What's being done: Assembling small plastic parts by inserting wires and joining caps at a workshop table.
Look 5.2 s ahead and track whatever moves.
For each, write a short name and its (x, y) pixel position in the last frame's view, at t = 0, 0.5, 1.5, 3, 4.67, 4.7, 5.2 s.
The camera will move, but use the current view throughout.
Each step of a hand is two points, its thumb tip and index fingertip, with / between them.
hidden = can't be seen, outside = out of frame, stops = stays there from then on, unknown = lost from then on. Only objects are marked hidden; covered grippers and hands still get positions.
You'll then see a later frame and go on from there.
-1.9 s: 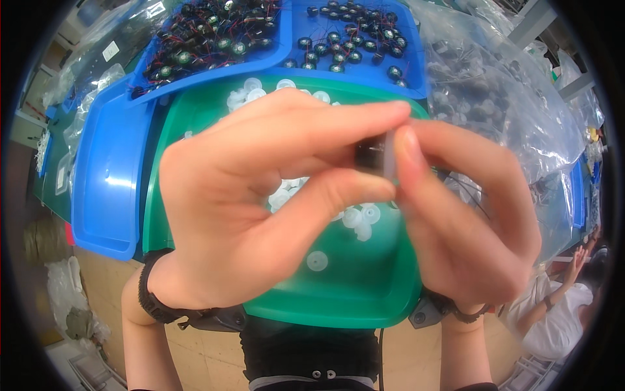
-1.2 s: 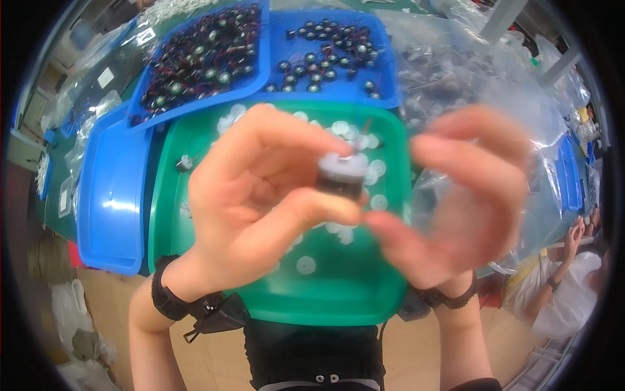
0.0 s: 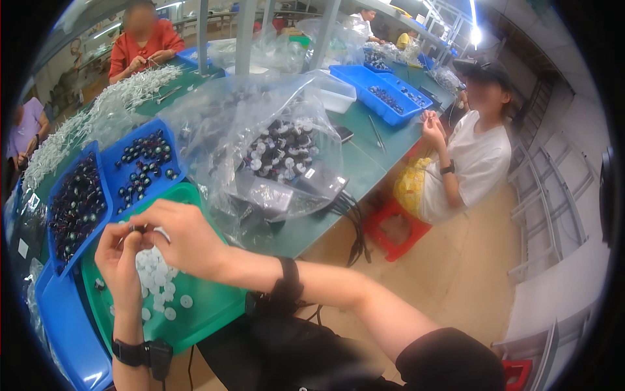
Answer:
black wired component with white cap: (141, 229) (158, 225) (166, 216) (186, 236) (160, 266) (161, 267) (195, 270)
left hand: (134, 231)/(134, 230) (157, 228)/(157, 212) (160, 229)/(160, 216) (188, 253)/(176, 226) (162, 281)/(139, 240) (162, 282)/(140, 239) (166, 286)/(158, 262)
right hand: (152, 234)/(139, 220) (165, 236)/(162, 220) outside/(70, 321) (202, 252)/(191, 222) (186, 265)/(163, 209) (188, 263)/(166, 211) (207, 276)/(187, 255)

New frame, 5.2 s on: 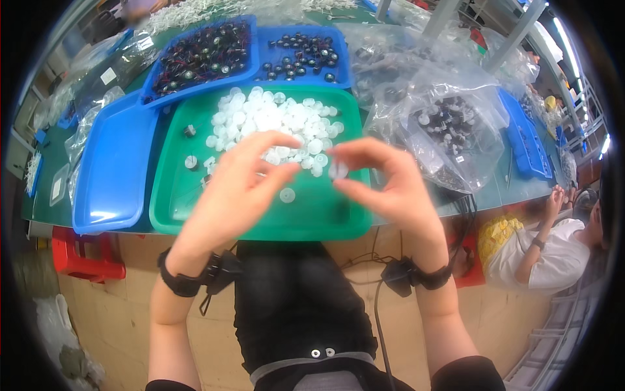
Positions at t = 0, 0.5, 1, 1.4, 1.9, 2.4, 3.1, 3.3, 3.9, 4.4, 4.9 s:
black wired component with white cap: (338, 170) (328, 197) (323, 198) stops
black round component with wires: hidden hidden hidden hidden hidden hidden hidden (197, 72) (167, 60) (278, 95) (289, 118)
white round plastic cap: hidden hidden hidden hidden hidden hidden (302, 104) (307, 111) (304, 104) (331, 87) (331, 93)
left hand: (293, 166)/(297, 140) (254, 180)/(260, 159) (255, 172)/(264, 153) (240, 164)/(248, 145) (240, 155)/(244, 134) (232, 156)/(237, 146) (195, 83)/(198, 72) (198, 73)/(197, 67) (173, 30)/(176, 32) (283, 78)/(291, 89) (294, 103)/(302, 118)
right hand: (344, 184)/(338, 151) (327, 206)/(320, 191) (350, 186)/(349, 171) (382, 151)/(377, 139) (260, 169)/(255, 163) (243, 164)/(232, 142) (307, 109)/(302, 98) (311, 109)/(303, 101) (310, 105)/(302, 98) (335, 98)/(335, 82) (334, 105)/(335, 78)

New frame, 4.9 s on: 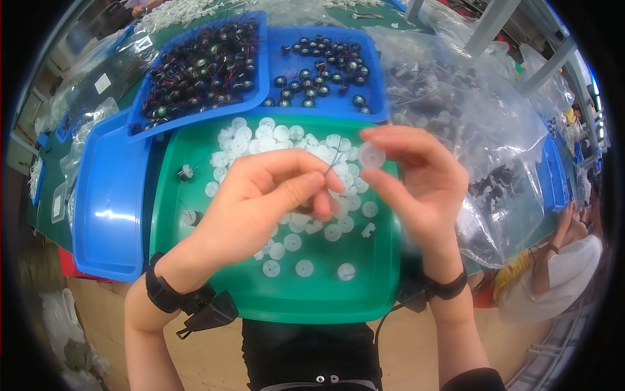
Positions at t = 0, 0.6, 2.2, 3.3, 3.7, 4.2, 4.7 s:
black round component with wires: (311, 191) (275, 208) hidden hidden (289, 219) (289, 196) (296, 197)
white round plastic cap: (371, 155) (367, 172) (365, 196) (358, 196) (359, 186) (374, 187) (374, 197)
left hand: (319, 172)/(328, 189) (315, 189)/(329, 186) (306, 209)/(322, 195) (302, 206)/(313, 207) (310, 205)/(320, 195) (316, 194)/(329, 183) (314, 186)/(322, 175)
right hand: (373, 172)/(378, 135) (379, 187)/(361, 132) (386, 210)/(357, 161) (371, 211)/(350, 160) (369, 222)/(359, 162) (372, 237)/(373, 180) (368, 237)/(372, 188)

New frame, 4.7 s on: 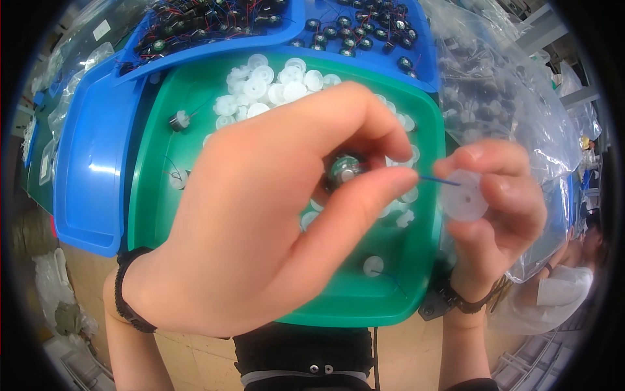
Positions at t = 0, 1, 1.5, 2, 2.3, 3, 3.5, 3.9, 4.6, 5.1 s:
black round component with wires: (344, 171) (346, 154) (359, 209) hidden hidden hidden (358, 176) (352, 172) (412, 168) (413, 196)
white round plastic cap: (464, 195) (471, 188) (459, 216) (466, 245) (459, 248) (449, 250) (433, 198) (417, 196) (459, 179) (452, 195)
left hand: (375, 159)/(388, 145) (377, 157)/(388, 156) (360, 203)/(368, 183) (354, 237)/(397, 220) (352, 230)/(387, 214) (372, 230)/(405, 211) (384, 196)/(393, 188) (372, 180)/(385, 144) (384, 203)/(404, 122) (385, 218)/(404, 148)
right hand: (439, 247)/(471, 184) (449, 246)/(482, 174) (429, 260)/(472, 209) (425, 266)/(462, 245) (422, 266)/(458, 248) (408, 266)/(450, 236) (413, 240)/(445, 180) (402, 231)/(424, 183) (456, 231)/(470, 156) (447, 247)/(468, 179)

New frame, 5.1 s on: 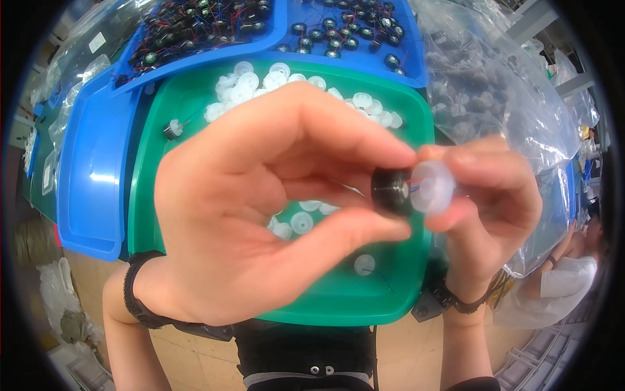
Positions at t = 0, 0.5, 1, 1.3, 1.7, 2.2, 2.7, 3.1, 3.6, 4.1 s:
black round component with wires: (392, 191) (385, 201) (385, 207) (374, 205) (381, 191) (391, 220) (383, 183) (379, 199) (385, 213) (376, 203)
white round plastic cap: (432, 187) (407, 199) (407, 202) (391, 204) (401, 187) (407, 201) (395, 166) (403, 187) (409, 203) (399, 193)
left hand: (366, 213)/(378, 142) (349, 205)/(390, 163) (341, 207)/(387, 164) (326, 205)/(376, 169) (360, 222)/(384, 155) (401, 221)/(378, 160) (413, 200)/(378, 125) (425, 232)/(383, 160) (418, 241)/(396, 186) (402, 242)/(393, 160)
right hand: (428, 240)/(448, 170) (412, 207)/(420, 194) (419, 192)/(420, 195) (409, 192)/(412, 198) (408, 195)/(469, 103) (415, 279)/(445, 170) (408, 206)/(422, 156) (413, 224)/(425, 192) (408, 233)/(432, 227) (400, 223)/(444, 198)

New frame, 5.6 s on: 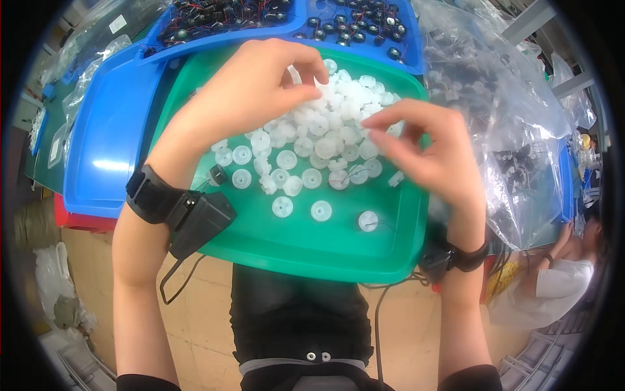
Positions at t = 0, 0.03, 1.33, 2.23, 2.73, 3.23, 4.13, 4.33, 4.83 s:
black round component with wires: hidden hidden hidden (329, 74) (347, 112) (312, 61) (309, 104) (295, 103) (268, 130)
white round plastic cap: hidden hidden (353, 111) (372, 164) (354, 160) (404, 94) (419, 97) (414, 88) (424, 99)
left hand: (311, 96)/(314, 82) (311, 90)/(314, 78) (245, 5)/outside (345, 82)/(350, 56) (361, 121)/(380, 95) (323, 23)/(332, 31) (350, 90)/(366, 84) (350, 96)/(365, 84) (348, 111)/(364, 86)
right hand: (385, 136)/(380, 119) (383, 141)/(378, 125) (363, 122)/(365, 106) (380, 186)/(364, 132) (365, 174)/(364, 124) (410, 121)/(409, 79) (446, 95)/(412, 70) (435, 100)/(418, 63) (425, 140)/(437, 81)

